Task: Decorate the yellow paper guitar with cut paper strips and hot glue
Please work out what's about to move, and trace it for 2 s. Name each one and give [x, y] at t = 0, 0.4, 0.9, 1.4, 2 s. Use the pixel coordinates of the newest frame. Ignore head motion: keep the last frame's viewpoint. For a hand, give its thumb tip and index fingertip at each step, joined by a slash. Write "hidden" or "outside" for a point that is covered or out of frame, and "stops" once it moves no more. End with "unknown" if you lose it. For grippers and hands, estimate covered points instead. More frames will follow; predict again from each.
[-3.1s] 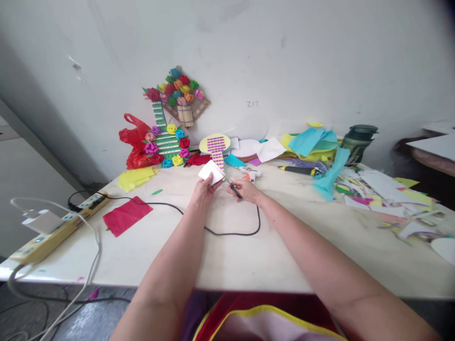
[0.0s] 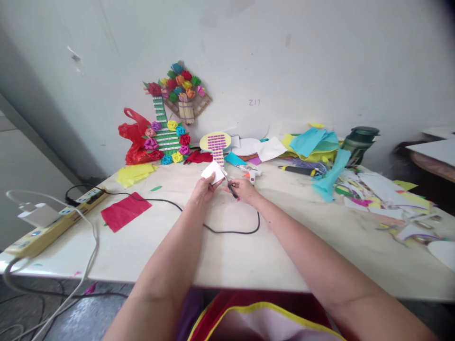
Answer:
right hand: [223, 188]/[225, 189] [224, 188]/[227, 180] [225, 188]/[228, 180] [225, 188]/[228, 176] [224, 190]/[226, 175]

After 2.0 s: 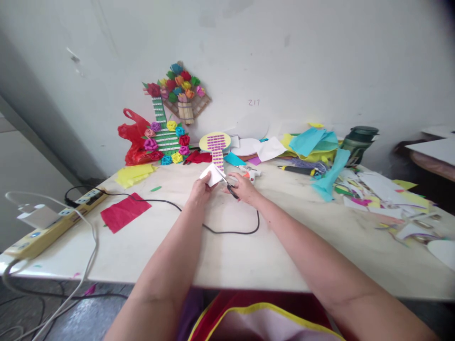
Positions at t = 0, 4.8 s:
small white paper piece: [212, 174] [222, 181]
left hand: [211, 173]/[210, 169] [218, 177]/[221, 174]

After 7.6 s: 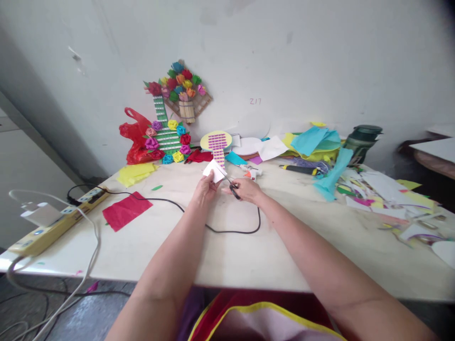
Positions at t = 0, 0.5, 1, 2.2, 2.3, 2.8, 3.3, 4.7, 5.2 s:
right hand: [223, 190]/[231, 191] [223, 190]/[231, 191] [225, 191]/[232, 193] [225, 190]/[231, 192] [224, 190]/[230, 191] [225, 190]/[230, 191] [225, 190]/[228, 187] [226, 188]/[231, 173] [228, 187]/[232, 173]

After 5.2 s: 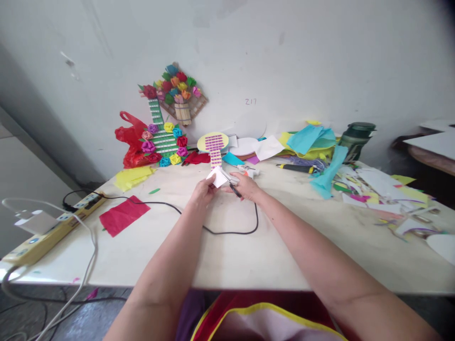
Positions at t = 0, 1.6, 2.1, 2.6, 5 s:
right hand: [225, 188]/[229, 174] [224, 189]/[229, 171] [228, 186]/[233, 169] [225, 186]/[233, 171] [228, 190]/[231, 190]

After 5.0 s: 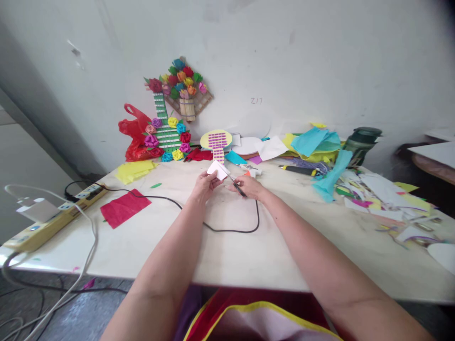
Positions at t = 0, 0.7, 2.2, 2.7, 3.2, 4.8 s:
right hand: [230, 189]/[233, 189] [230, 188]/[234, 191] [230, 190]/[234, 193] [229, 190]/[232, 191] [230, 190]/[231, 183] [229, 190]/[233, 171]

